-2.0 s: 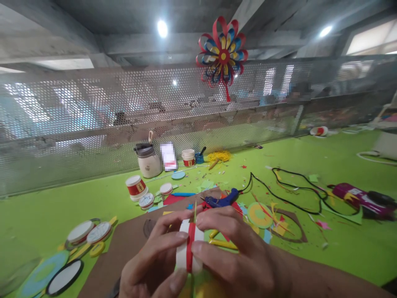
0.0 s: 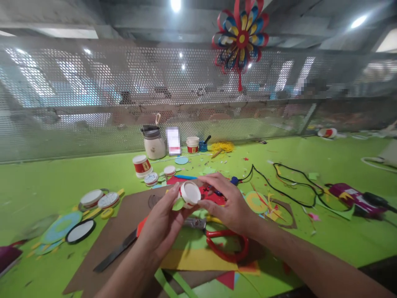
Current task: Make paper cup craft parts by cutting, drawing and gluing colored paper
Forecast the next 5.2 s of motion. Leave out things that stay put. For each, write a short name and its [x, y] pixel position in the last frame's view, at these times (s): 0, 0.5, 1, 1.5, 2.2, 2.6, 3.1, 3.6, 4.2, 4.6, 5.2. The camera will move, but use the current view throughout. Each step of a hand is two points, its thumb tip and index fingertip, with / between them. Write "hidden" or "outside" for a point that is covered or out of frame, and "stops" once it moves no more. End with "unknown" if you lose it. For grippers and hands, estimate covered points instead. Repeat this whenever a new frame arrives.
white and red paper cup craft piece with green tabs: [190, 194] [190, 197] [197, 195] [198, 202] [207, 206] [207, 209] [206, 206] [205, 204] [209, 207] [208, 207] [206, 203]
left hand: [184, 187]/[187, 184] [187, 189]/[193, 189] [189, 190]/[193, 185] [196, 195]/[201, 190] [204, 203]/[207, 194] [206, 204]/[207, 197] [205, 205]/[202, 195] [205, 202]/[203, 195] [207, 205]/[205, 198] [208, 206]/[204, 198] [208, 203]/[206, 195]
right hand: [200, 204]/[198, 180] [192, 207]/[191, 198] [199, 195]/[192, 192] [205, 183]/[202, 196] [209, 184]/[214, 190] [208, 185]/[212, 191] [214, 173]/[211, 191] [208, 181]/[213, 194] [213, 177]/[213, 186] [211, 179]/[212, 187] [212, 178]/[210, 189]

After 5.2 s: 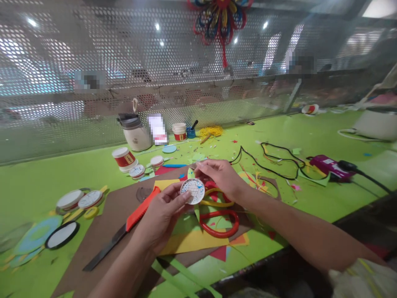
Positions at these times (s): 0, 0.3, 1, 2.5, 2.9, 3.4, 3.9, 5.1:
white and red paper cup craft piece with green tabs: [193, 191] [183, 186] [199, 199] [198, 198] [198, 198] [198, 198] [198, 197] [194, 197]
left hand: [195, 191]/[193, 183] [182, 184]/[186, 179] [194, 192]/[200, 190] [193, 192]/[199, 190] [192, 191]/[198, 192] [195, 191]/[198, 190] [193, 190]/[197, 191] [191, 190]/[193, 191]
right hand: [196, 165]/[196, 176] [190, 175]/[192, 188] [192, 178]/[197, 182] [192, 177]/[197, 184] [193, 178]/[197, 184] [194, 177]/[198, 183] [192, 177]/[197, 185] [191, 178]/[193, 182]

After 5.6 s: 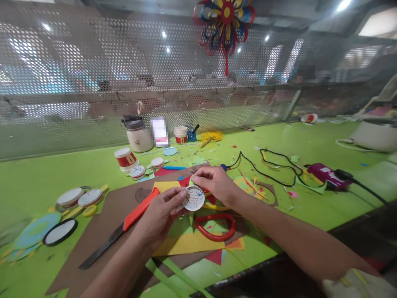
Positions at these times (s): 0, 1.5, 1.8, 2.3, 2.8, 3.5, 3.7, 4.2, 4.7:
white and red paper cup craft piece with green tabs: [194, 198] [182, 189] [180, 189] [179, 189] [181, 188] [179, 184] [180, 184] [181, 186] [174, 180]
left hand: [189, 191]/[193, 189] [178, 184]/[182, 184] [166, 178]/[178, 186] [167, 184]/[181, 181] [174, 185]/[185, 185] [174, 182]/[183, 177] [174, 181]/[183, 177] [176, 183]/[184, 179] [169, 179]/[176, 175]
right hand: [191, 179]/[193, 184] [184, 185]/[191, 192] [186, 184]/[191, 196] [188, 182]/[188, 194] [188, 182]/[190, 189] [189, 177]/[190, 187] [190, 174]/[190, 189] [188, 180]/[189, 188] [191, 172]/[189, 185]

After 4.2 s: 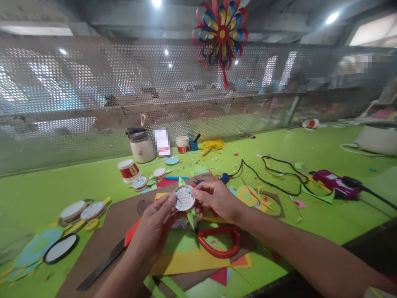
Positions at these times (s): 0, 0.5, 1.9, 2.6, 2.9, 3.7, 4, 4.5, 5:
white and red paper cup craft piece with green tabs: [184, 198] [177, 192] [180, 198] [197, 213] [198, 212] [197, 213] [197, 212] [193, 206] [190, 205]
left hand: [179, 195]/[187, 190] [172, 191]/[178, 186] [172, 198]/[178, 186] [193, 207]/[197, 198] [193, 207]/[197, 198] [192, 207]/[198, 203] [192, 207]/[198, 201] [187, 201]/[193, 197] [185, 199]/[190, 196]
right hand: [190, 192]/[192, 199] [193, 183]/[192, 196] [190, 206]/[190, 205] [194, 189]/[198, 193] [194, 190]/[198, 194] [195, 193]/[198, 197] [195, 191]/[198, 195] [191, 191]/[194, 190] [190, 195]/[191, 189]

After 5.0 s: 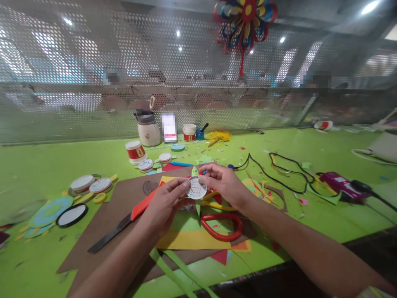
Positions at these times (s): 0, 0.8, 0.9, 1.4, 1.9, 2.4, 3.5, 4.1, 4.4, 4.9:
white and red paper cup craft piece with green tabs: [197, 188] [194, 181] [192, 179] [190, 180] [189, 181] [189, 187] [190, 183] [188, 182] [190, 179] [190, 178]
left hand: [192, 182]/[196, 180] [189, 179]/[188, 172] [187, 179]/[186, 171] [182, 175]/[186, 171] [181, 175]/[186, 170] [178, 177]/[186, 173] [181, 178]/[185, 173] [181, 174]/[185, 171] [180, 174]/[189, 169] [186, 181]/[186, 169]
right hand: [198, 178]/[198, 173] [203, 171]/[199, 177] [203, 176]/[199, 176] [201, 174]/[198, 180] [198, 179]/[197, 182] [197, 198]/[201, 196] [197, 194]/[199, 191] [197, 184]/[197, 184] [199, 178]/[199, 181] [200, 182]/[197, 171]

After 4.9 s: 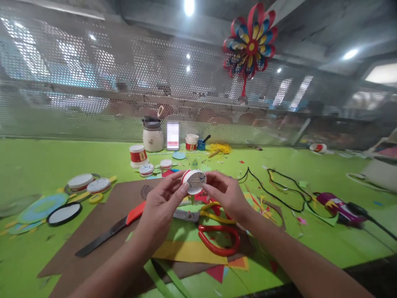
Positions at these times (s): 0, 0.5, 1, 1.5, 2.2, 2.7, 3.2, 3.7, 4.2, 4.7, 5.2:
white and red paper cup craft piece with green tabs: [194, 182] [196, 186] [197, 190] [193, 188] [189, 186] [191, 187] [198, 193] [205, 201] [205, 200] [194, 189] [176, 181]
left hand: [191, 184]/[191, 173] [198, 189]/[196, 177] [189, 184]/[196, 181] [183, 183]/[191, 177] [183, 180]/[191, 172] [187, 180]/[199, 179] [198, 187]/[204, 185] [203, 193]/[210, 191] [204, 194]/[209, 191] [194, 186]/[197, 184] [177, 179]/[177, 178]
right hand: [203, 187]/[200, 177] [197, 199]/[201, 176] [194, 201]/[201, 179] [198, 196]/[207, 176] [198, 193]/[198, 186] [198, 188]/[198, 190] [206, 178]/[202, 182] [206, 181]/[209, 185] [205, 182]/[209, 186] [206, 177]/[203, 188] [192, 201]/[193, 207]

